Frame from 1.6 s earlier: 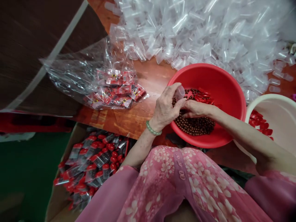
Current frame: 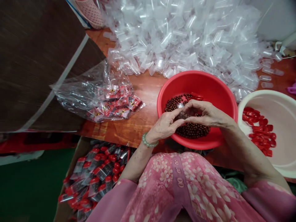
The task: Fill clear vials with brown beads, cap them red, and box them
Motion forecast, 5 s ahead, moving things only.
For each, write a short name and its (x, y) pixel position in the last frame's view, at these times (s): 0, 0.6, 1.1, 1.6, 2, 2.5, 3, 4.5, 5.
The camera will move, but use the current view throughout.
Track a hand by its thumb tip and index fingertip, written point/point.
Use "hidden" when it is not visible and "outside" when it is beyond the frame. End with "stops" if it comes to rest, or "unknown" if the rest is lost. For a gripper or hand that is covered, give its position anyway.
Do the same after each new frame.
clear plastic vial: (184, 115) (180, 112) (186, 114) (187, 115) (188, 114) (185, 114) (187, 112) (180, 107) (181, 110)
red vial cap: hidden hidden hidden hidden hidden hidden hidden (198, 103) (186, 102)
left hand: (185, 121)/(190, 112) (186, 121)/(189, 106) (189, 120)/(195, 113) (191, 119)/(197, 115) (183, 118)/(194, 111) (181, 118)/(191, 111) (181, 118)/(190, 112) (184, 113)/(186, 104) (187, 114)/(187, 107)
right hand: (185, 121)/(183, 115) (186, 119)/(178, 106) (194, 130)/(199, 92) (194, 124)/(187, 111) (187, 116)/(186, 112) (185, 115)/(182, 113) (182, 116)/(187, 115) (200, 104)/(200, 103) (188, 101)/(182, 99)

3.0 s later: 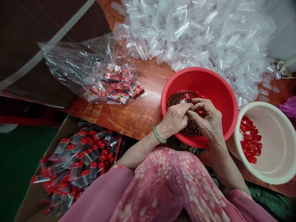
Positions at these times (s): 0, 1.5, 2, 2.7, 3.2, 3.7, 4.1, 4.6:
clear plastic vial: (192, 109) (186, 102) (187, 105) (187, 103) (185, 104) (185, 103) (189, 105) (187, 106)
red vial cap: hidden (201, 103) (197, 96) (191, 98) (189, 99) (189, 98) (192, 101) (189, 98)
left hand: (184, 113)/(195, 109) (190, 108)/(194, 100) (193, 110)/(194, 103) (194, 108)/(190, 107) (195, 108)/(192, 106) (194, 99)/(193, 101) (195, 105)/(193, 107) (192, 106)/(191, 106)
right hand: (188, 111)/(192, 111) (203, 104)/(202, 103) (200, 96)/(192, 93) (187, 109)/(187, 91) (192, 109)/(188, 91) (197, 109)/(200, 91) (192, 107)/(195, 95) (180, 115)/(188, 91)

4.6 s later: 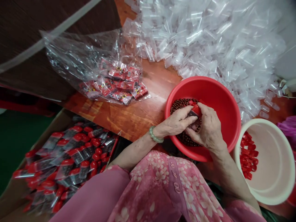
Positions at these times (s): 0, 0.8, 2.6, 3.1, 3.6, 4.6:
clear plastic vial: (193, 117) (196, 118) (115, 140) hidden hidden hidden
clear plastic vial: hidden hidden (189, 115) (187, 113) (188, 112) (180, 116)
red vial cap: (196, 110) (197, 108) (119, 132) hidden hidden hidden
left hand: (199, 119)/(197, 118) (205, 115)/(200, 114) (118, 128)/(128, 128) (116, 127)/(116, 116) (171, 120)/(181, 109) (172, 121)/(182, 111)
right hand: (184, 125)/(196, 102) (186, 122)/(201, 100) (191, 128)/(192, 112) (192, 114)/(182, 110) (185, 118)/(183, 111) (173, 122)/(177, 116)

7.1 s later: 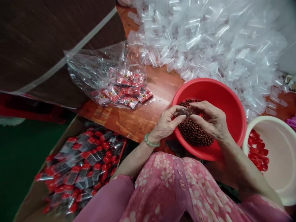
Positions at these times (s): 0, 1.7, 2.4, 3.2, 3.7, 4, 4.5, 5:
clear plastic vial: (185, 113) hidden (203, 131) (201, 125) (200, 127) (201, 128) (207, 130) (205, 130)
red vial cap: hidden (209, 117) (217, 122) (210, 121) (208, 123) (206, 124) (206, 123) (210, 125)
right hand: (190, 116)/(185, 107) (209, 123)/(207, 123) (219, 125)/(217, 117) (212, 123)/(211, 118) (208, 128)/(205, 122) (205, 130)/(203, 124) (204, 136)/(205, 121) (214, 127)/(220, 118)

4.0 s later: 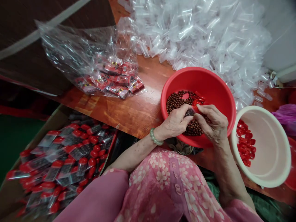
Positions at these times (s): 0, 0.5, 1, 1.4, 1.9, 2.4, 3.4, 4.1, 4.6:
clear plastic vial: (191, 113) (196, 114) (195, 114) (193, 115) (193, 115) (192, 117) (191, 113) (50, 144) hidden
red vial cap: (196, 109) (195, 107) (199, 109) (195, 108) (194, 105) (193, 106) (192, 105) (47, 139) hidden
left hand: (192, 118)/(192, 116) (196, 108)/(197, 109) (202, 111)/(201, 111) (199, 112)/(195, 117) (198, 109)/(191, 116) (198, 109)/(192, 116) (197, 110)/(199, 103) (70, 131)/(56, 119) (165, 63)/(164, 48)
right hand: (195, 115)/(193, 109) (193, 121)/(194, 104) (202, 111)/(208, 102) (184, 124)/(193, 100) (184, 119)/(192, 99) (183, 118)/(192, 102) (182, 121)/(189, 99) (190, 110)/(191, 106) (188, 111)/(187, 106)

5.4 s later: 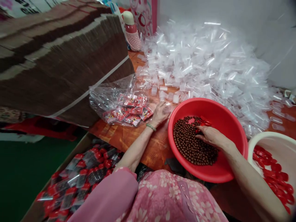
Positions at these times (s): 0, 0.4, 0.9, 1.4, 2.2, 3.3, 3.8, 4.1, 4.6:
clear plastic vial: (167, 107) (171, 116) (186, 129) hidden hidden (196, 137) (197, 140) (196, 139) (189, 127)
clear plastic vial: hidden hidden (192, 130) (196, 134) hidden (187, 126) (187, 126) (187, 126) hidden
left hand: (170, 111)/(170, 107) (175, 123)/(178, 113) (195, 137)/(191, 124) unknown
right hand: (197, 134)/(197, 130) (191, 131)/(185, 116) (193, 139)/(188, 127) (198, 138)/(197, 133) (196, 150)/(191, 146) (203, 142)/(195, 133) (200, 141)/(197, 140) (206, 138)/(203, 138) (203, 131)/(198, 127)

